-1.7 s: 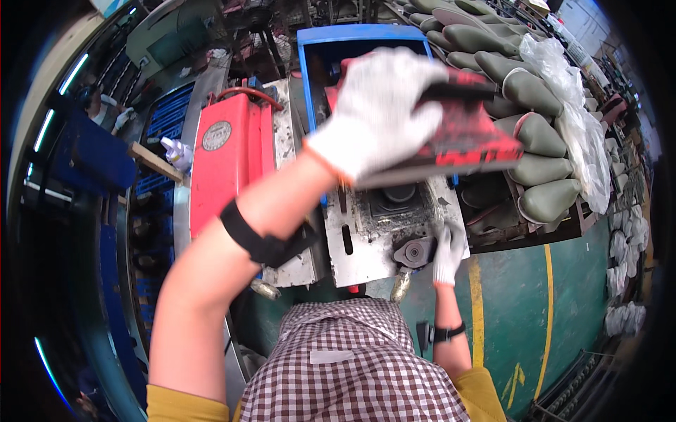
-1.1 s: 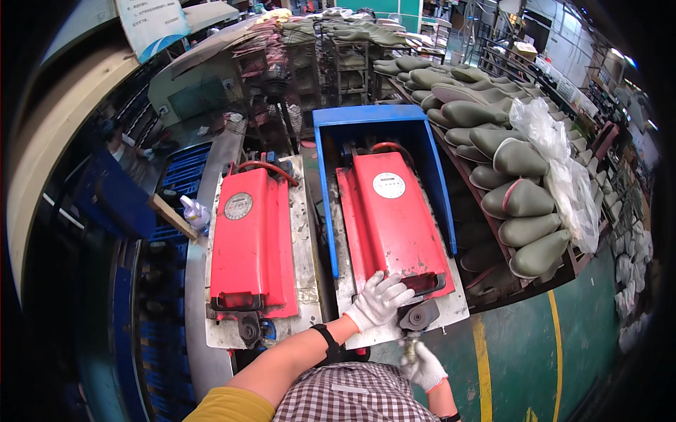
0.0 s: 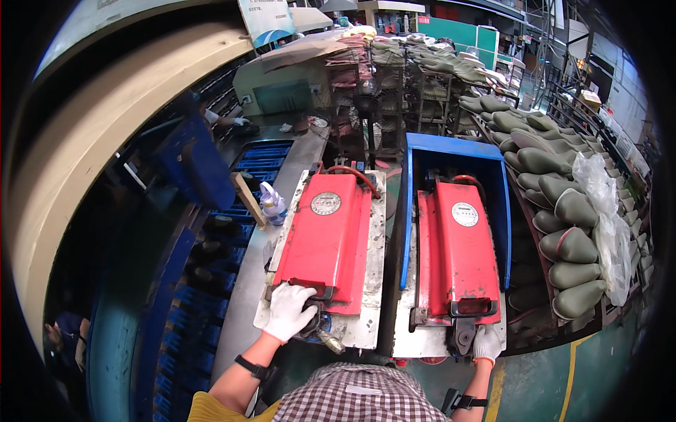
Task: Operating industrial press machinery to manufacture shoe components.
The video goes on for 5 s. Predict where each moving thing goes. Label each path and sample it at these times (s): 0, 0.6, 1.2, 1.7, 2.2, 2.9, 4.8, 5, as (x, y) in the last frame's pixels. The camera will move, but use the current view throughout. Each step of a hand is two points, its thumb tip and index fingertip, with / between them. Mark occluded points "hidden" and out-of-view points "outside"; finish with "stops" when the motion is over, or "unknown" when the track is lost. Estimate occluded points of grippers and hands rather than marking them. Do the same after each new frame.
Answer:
left hand: (316, 305)/(313, 298) (333, 304)/(319, 300) stops

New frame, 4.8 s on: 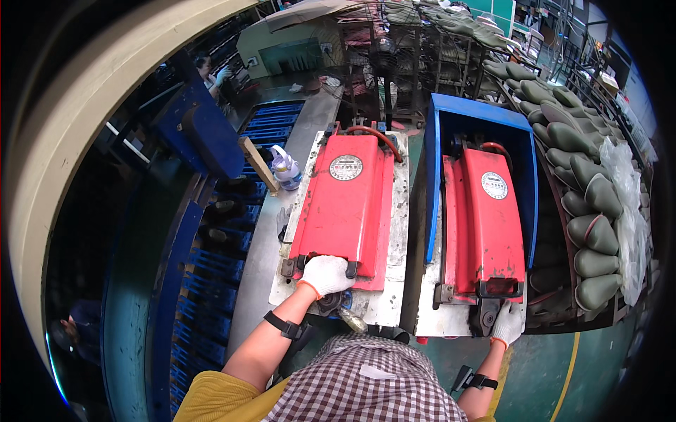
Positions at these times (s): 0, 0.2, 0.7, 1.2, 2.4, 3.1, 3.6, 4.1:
red press lid with gray round label: (343, 207) (343, 207) (343, 207) (343, 207) (343, 207) (343, 207) (345, 203) (356, 184)
brass-handled locking lever: (352, 320) (352, 320) (352, 320) (352, 320) (352, 320) (355, 311) (317, 315) (306, 321)
left hand: (352, 281)/(340, 276) (352, 281)/(340, 276) (352, 281)/(340, 276) (353, 282)/(340, 276) (354, 279)/(342, 274) (358, 276)/(348, 270) (359, 276)/(349, 267) (327, 191)/(322, 155)
right hand: (509, 300)/(509, 307) (509, 300)/(510, 307) (509, 301)/(509, 307) (509, 301)/(510, 307) (453, 301)/(453, 298) (350, 313)/(353, 315) (308, 329)/(315, 337) (335, 248)/(350, 235)

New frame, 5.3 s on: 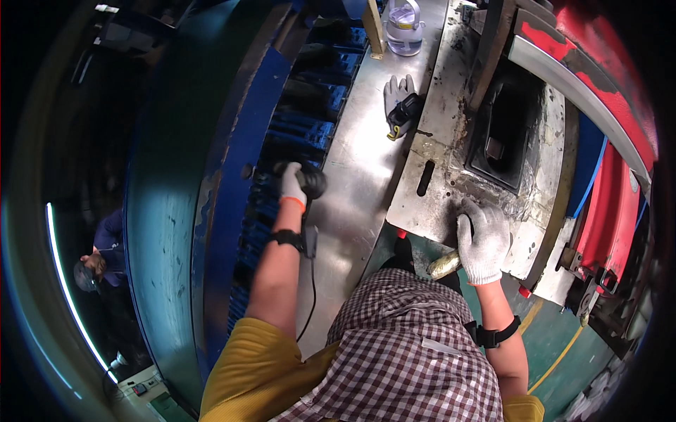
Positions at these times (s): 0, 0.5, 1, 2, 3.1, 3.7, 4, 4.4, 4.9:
red press lid with gray round label: (597, 84) (597, 84) (597, 84) (597, 84) (597, 84) (597, 84) (577, 77) (545, 116) (533, 128)
black shoe on green last: (301, 179) (272, 159) (275, 157) (275, 157) hidden hidden hidden hidden hidden
black shoe on green last: hidden hidden (240, 278) (237, 276) (500, 199) (544, 135) (548, 140) (566, 220) hidden
left hand: (296, 163)/(295, 164) (272, 165)/(256, 180) (238, 268)/(243, 272) (233, 263)/(238, 260) (431, 216)/(424, 169) (557, 101)/outside unknown
right hand: (464, 219)/(468, 204) (466, 220)/(467, 207) (468, 220)/(470, 211) (472, 220)/(475, 215) (464, 197)/(490, 153) (484, 123)/(509, 108) (496, 131)/(518, 119) (456, 275)/(454, 263) (438, 241)/(418, 234)

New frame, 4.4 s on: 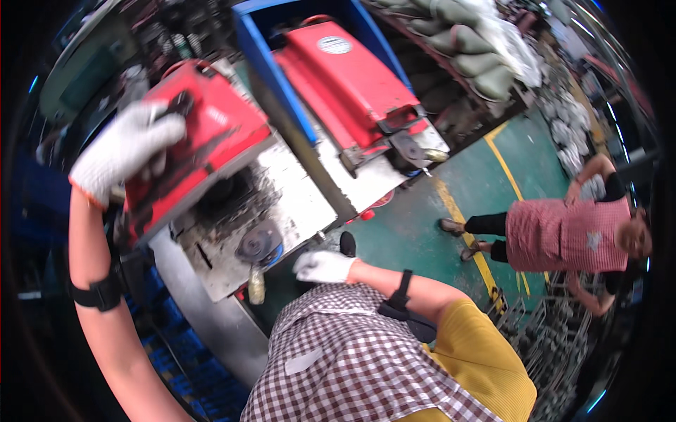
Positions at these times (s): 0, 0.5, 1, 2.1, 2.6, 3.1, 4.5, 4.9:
red press lid with white round label: (346, 87) (346, 87) (346, 87) (346, 87) (346, 87) (346, 87) (403, 13) outside
red press lid with gray round label: (195, 142) (210, 151) stops
brass-handled locking lever: (431, 155) (431, 155) (431, 155) (420, 153) (420, 152) (419, 154) (413, 181) (413, 181)
brass-handled locking lever: (257, 283) (254, 289) (287, 242) stops
black shoe on green last: hidden hidden hidden hidden hidden hidden (355, 94) (281, 156)
left hand: (181, 126)/(175, 141) (251, 212)/(239, 212) (255, 213)/(240, 214) (261, 214)/(242, 215) (263, 211)/(238, 219) (259, 176)/(256, 168) (397, 18)/outside (265, 184)/(269, 169)
right hand: (299, 275)/(295, 269) (248, 278)/(238, 287) (318, 229)/(311, 227) (420, 142)/(420, 148) (421, 133)/(423, 137) (421, 133)/(422, 135) (365, 106)/(367, 77) (330, 169)/(311, 147)

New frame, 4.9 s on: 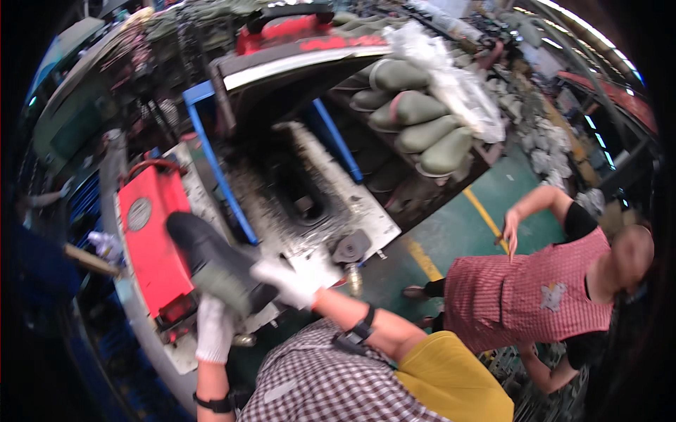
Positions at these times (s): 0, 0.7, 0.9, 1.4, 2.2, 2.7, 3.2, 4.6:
black shoe on green last: (220, 264) (183, 395) (172, 398) (148, 394) (150, 367) (150, 367) (150, 367) hidden
black shoe on green last: hidden hidden hidden hidden hidden outside outside (265, 254)
left hand: (202, 296)/(211, 275) (174, 401)/(173, 396) (158, 396)/(163, 393) (141, 387)/(149, 394) (197, 376)/(189, 374) outside outside (260, 301)/(247, 275)
right hand: (257, 281)/(244, 257) (237, 331)/(215, 319) (239, 329)/(218, 316) (241, 330)/(220, 315) (257, 306)/(241, 290) (266, 293)/(251, 277) (268, 301)/(253, 279) (287, 272)/(281, 237)

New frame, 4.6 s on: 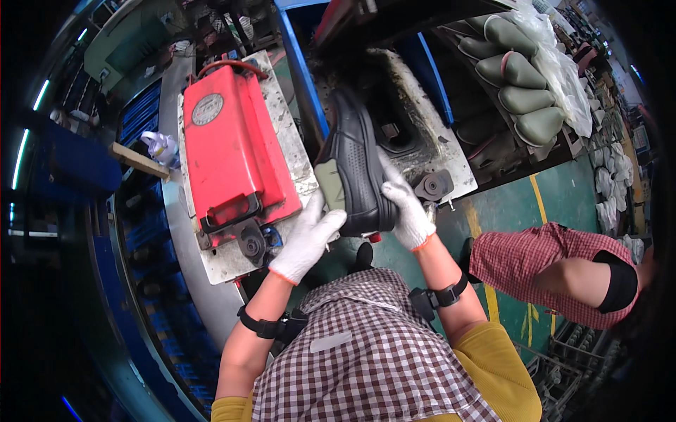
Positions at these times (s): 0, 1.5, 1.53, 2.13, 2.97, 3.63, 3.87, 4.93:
red press lid with white round label: (391, 16) (433, 30) (440, 43) (384, 97) (389, 94) stops
brass-handled locking lever: (430, 206) (430, 206) (430, 206) (430, 218) (450, 183) stops
black shoe on green last: (354, 164) (392, 105) (392, 105) hidden hidden hidden hidden hidden
left hand: (337, 215)/(325, 184) outside outside (422, 169)/(433, 158) (379, 190)/(393, 170) (270, 216)/(251, 216) (274, 215)/(259, 221) (275, 216)/(262, 220)
right hand: (380, 186)/(376, 150) (442, 143)/(449, 134) (453, 154)/(457, 145) (437, 220)/(419, 219) (456, 176)/(456, 173) (444, 170)/(446, 172) (447, 168)/(447, 172) (447, 165)/(450, 173)

